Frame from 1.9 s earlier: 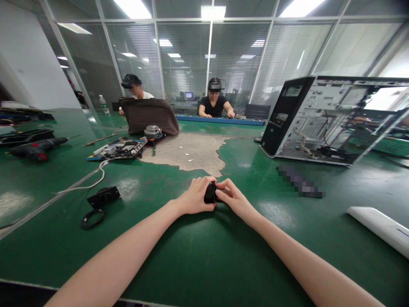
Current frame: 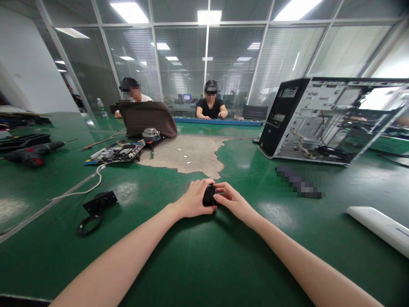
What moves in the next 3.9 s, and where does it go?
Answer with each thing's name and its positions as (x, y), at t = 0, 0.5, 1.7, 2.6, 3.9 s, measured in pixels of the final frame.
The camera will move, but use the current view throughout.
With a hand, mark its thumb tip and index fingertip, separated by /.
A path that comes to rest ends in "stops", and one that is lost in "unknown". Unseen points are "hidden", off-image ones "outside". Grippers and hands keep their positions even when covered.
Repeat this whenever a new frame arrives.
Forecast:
left hand: (215, 208)/(216, 186) (211, 195)/(216, 185) unknown

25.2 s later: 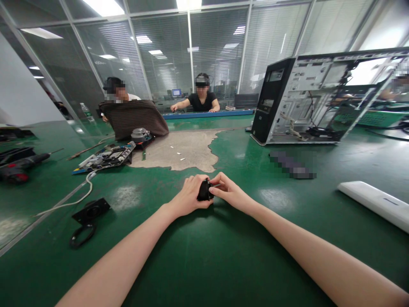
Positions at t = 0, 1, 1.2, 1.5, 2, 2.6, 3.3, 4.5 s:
right hand: (210, 189)/(213, 186) (210, 188)/(210, 184) (210, 188)/(208, 182) (211, 192)/(211, 185) (210, 198)/(211, 186) (214, 192)/(211, 182) (207, 190)/(209, 184) (208, 185)/(208, 184)

